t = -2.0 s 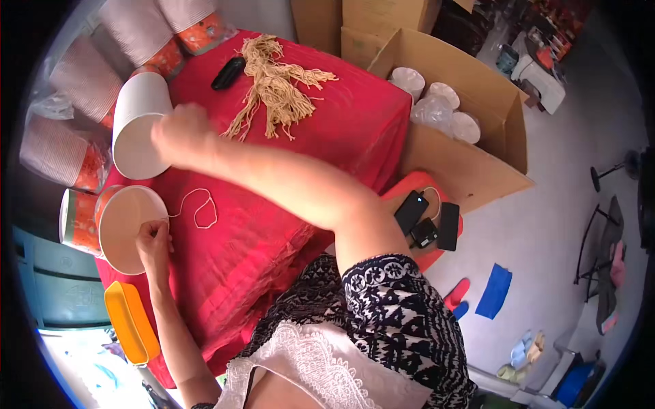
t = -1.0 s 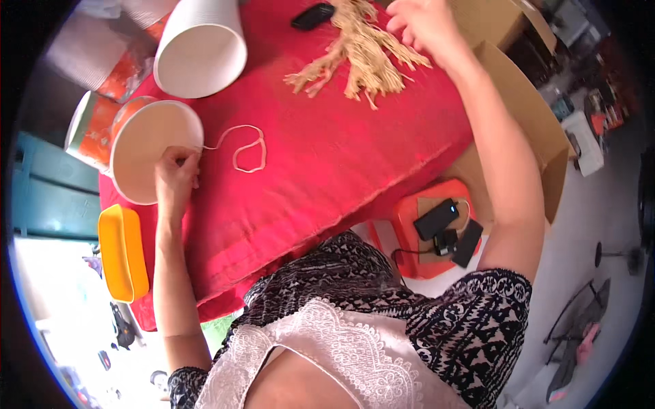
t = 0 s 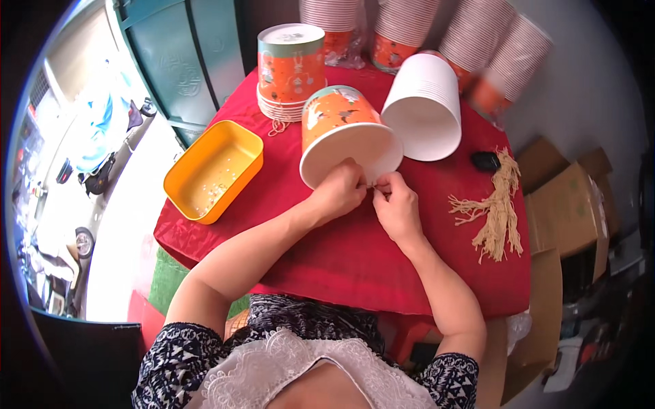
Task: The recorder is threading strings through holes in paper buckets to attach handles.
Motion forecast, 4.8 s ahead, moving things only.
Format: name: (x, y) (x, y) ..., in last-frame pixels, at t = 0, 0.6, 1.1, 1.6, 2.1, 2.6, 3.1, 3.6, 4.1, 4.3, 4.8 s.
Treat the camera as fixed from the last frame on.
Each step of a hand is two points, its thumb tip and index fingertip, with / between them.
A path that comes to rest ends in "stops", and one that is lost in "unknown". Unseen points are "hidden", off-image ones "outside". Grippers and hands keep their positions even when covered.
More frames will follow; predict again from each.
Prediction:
beige handle string: (372, 187) (369, 187) (367, 186) (364, 187) (364, 187) (363, 188) (364, 189) (367, 193) (386, 230) (388, 223) (396, 214)
left hand: (360, 190)/(359, 188) (359, 189)/(360, 189) (358, 190)/(358, 190) (357, 189)/(358, 190) (357, 184)/(358, 184) (355, 187)/(355, 186) (354, 185)/(354, 186) (353, 185)/(349, 188) (352, 178)/(347, 182) (353, 181)/(351, 182) (334, 206)/(338, 180)
right hand: (377, 188)/(380, 182) (375, 186)/(377, 186) (373, 185)/(376, 184) (370, 190)/(370, 187) (369, 188)/(369, 185) (370, 186)/(370, 184) (372, 190)/(372, 186) (381, 199)/(379, 197) (374, 186)/(381, 189) (376, 170)/(378, 183) (412, 133)/(408, 137)

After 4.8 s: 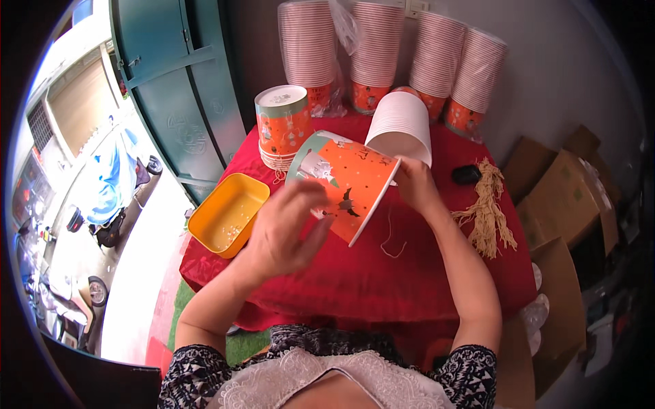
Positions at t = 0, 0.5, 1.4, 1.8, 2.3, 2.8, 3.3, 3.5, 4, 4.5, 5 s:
orange Halloween paper bucket: (344, 184) (338, 209) (327, 180) (322, 188) (322, 188) (322, 188) (322, 188) (325, 185) (338, 182) (326, 215) (327, 216)
beige handle string: (389, 233) (383, 237) (395, 199) (377, 214) (363, 237) (367, 246) (368, 244) (391, 233) (412, 215) (376, 219) (375, 216)
left hand: (328, 223)/(327, 202) (345, 246)/(359, 167) (347, 193)/(348, 167) (382, 266)/(386, 246) (371, 275)/(364, 272) (360, 269)/(355, 268) (360, 230)/(341, 240) (362, 225)/(370, 211) (327, 205)/(332, 203) (312, 246)/(316, 244) (313, 232)/(318, 229)
right hand: (390, 163)/(389, 167) (371, 169)/(370, 169) (432, 221)/(423, 239) (415, 224)/(409, 239) (384, 262)/(389, 238) (369, 269)/(372, 266) (380, 258)/(380, 263) (418, 237)/(414, 241) (460, 225)/(463, 223) (374, 259)/(377, 260) (369, 252)/(373, 256)

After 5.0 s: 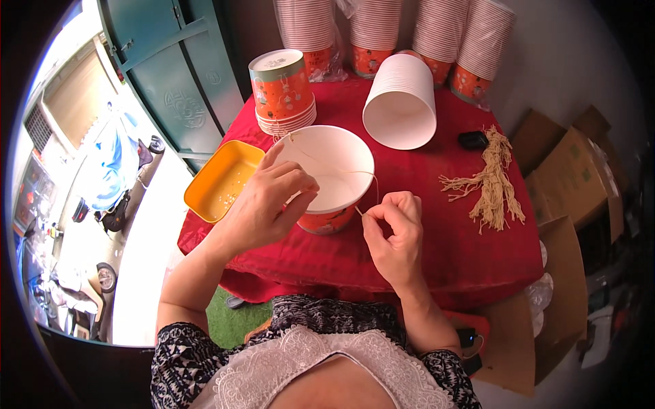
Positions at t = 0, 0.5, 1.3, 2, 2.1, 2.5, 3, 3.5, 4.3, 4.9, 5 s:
orange Halloween paper bucket: (322, 178) (322, 178) (320, 175) (319, 144) (326, 131) (330, 142) (334, 145) (334, 146) (326, 149) (323, 150) (329, 150)
beige handle string: (374, 178) (374, 177) (369, 174) (343, 180) (330, 137) (330, 140) (340, 161) (347, 172) (355, 189) (328, 169) (332, 193)
left hand: (307, 195)/(311, 191) (315, 196)/(319, 194) (343, 198)/(342, 196) (328, 186)/(324, 182) (330, 179)/(326, 173) (333, 182)/(332, 177) (344, 185)/(339, 185) (354, 183)/(348, 185) (347, 186)/(347, 190) (352, 190)/(353, 187) (353, 191)/(351, 189)
right hand: (368, 217)/(372, 221) (367, 214)/(370, 216) (358, 209)/(363, 205) (361, 192)/(371, 198) (355, 183)/(366, 190) (352, 182)/(358, 188) (363, 197)/(363, 195) (364, 199)/(363, 198) (370, 186)/(375, 185) (344, 202)/(342, 198) (332, 235)/(328, 230)

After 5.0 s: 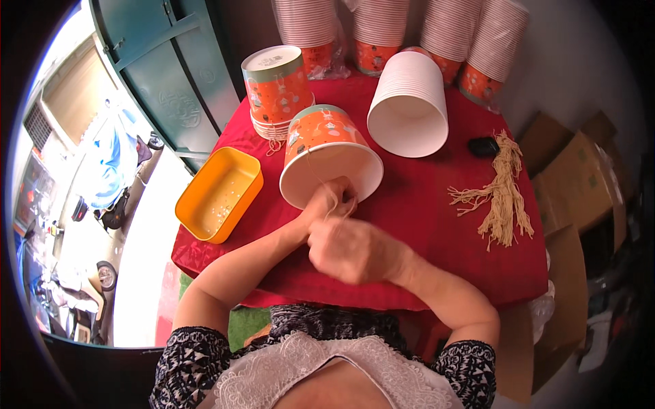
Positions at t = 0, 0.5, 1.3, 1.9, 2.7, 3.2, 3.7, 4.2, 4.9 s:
beige handle string: (333, 207) (319, 223) (325, 220) (320, 219) (325, 217) (315, 218) (314, 220) (320, 222) (329, 208)
left hand: (355, 201)/(353, 199) (351, 201)/(350, 197) (355, 194)/(352, 196) (349, 201)/(347, 201) (344, 197)/(346, 187) (347, 198)/(346, 193) (347, 200)/(344, 195) (338, 196)/(337, 194) (352, 193)/(350, 201)
right hand: (332, 255)/(327, 251) (370, 193)/(367, 187) (363, 195)/(366, 194) (362, 194)/(364, 193) (362, 190)/(359, 181) (363, 192)/(354, 178) (359, 198)/(359, 193) (362, 205)/(364, 201) (364, 205)/(363, 199)

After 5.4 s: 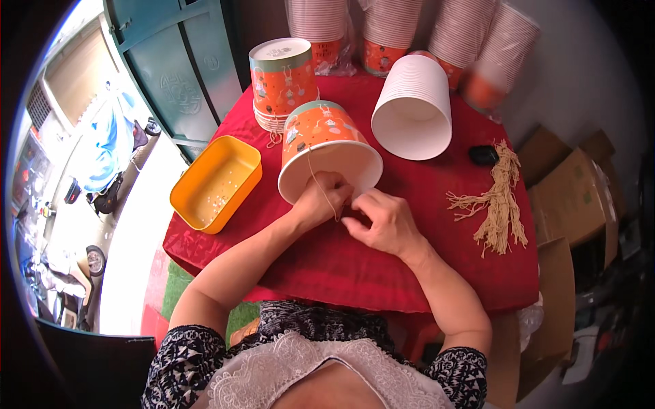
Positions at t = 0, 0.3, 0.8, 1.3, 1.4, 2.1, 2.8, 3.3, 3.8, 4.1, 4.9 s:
beige handle string: (329, 202) (329, 209) (348, 186) (343, 195) (342, 195) (341, 200) stops
left hand: (350, 189)/(346, 199) (350, 186)/(346, 194) (349, 189)/(346, 201) (351, 191)/(348, 198) (350, 196)/(347, 199) (350, 201)/(349, 200) (355, 203)/(355, 199) (355, 196)/(353, 196) (354, 195)/(352, 195) (351, 188)/(351, 193) (343, 199)/(342, 196)
right hand: (350, 218)/(362, 212) (346, 222)/(350, 217) (371, 210)/(373, 202) (364, 208)/(365, 208) (364, 207)/(367, 207) (373, 217)/(371, 214) (368, 201)/(368, 195) (365, 200)/(367, 188) (361, 199)/(363, 194) (355, 198)/(359, 195) (356, 194)/(359, 194)

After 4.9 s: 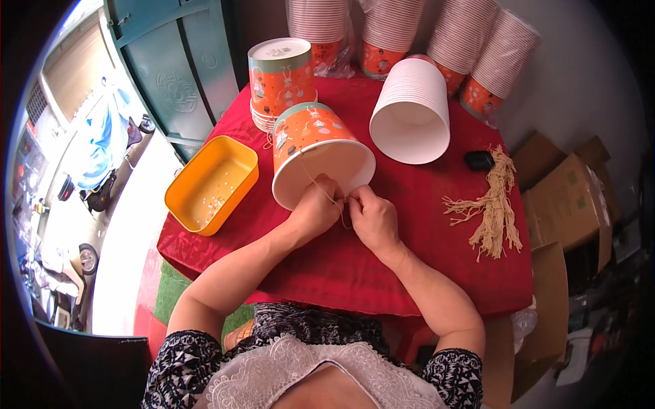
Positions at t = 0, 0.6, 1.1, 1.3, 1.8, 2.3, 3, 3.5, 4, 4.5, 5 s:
orange Halloween paper bucket: (321, 155) (322, 155) (323, 155) (324, 155) (325, 154) (322, 155) (323, 153) (352, 132) (313, 103) (304, 103) (284, 88)
beige handle string: (337, 207) (337, 207) (337, 207) (337, 209) (339, 212) (337, 206) (327, 183) (360, 211) (315, 219) (294, 193) (335, 150)
left hand: (339, 202)/(338, 199) (338, 201)/(341, 200) (339, 200)/(339, 200) (340, 199)/(339, 198) (342, 208)/(342, 202) (337, 203)/(336, 201) (332, 205)/(331, 203) (316, 209)/(314, 234) (269, 90)/(284, 87) (273, 84)/(289, 83) (270, 91)/(230, 79)
right hand: (352, 198)/(355, 197) (352, 199)/(354, 197) (352, 199)/(352, 198) (352, 197)/(351, 197) (352, 197)/(351, 196) (357, 198)/(362, 199) (360, 191)/(366, 197) (392, 169)/(387, 169) (395, 136)/(392, 120) (300, 193)/(299, 164) (294, 175)/(311, 192)

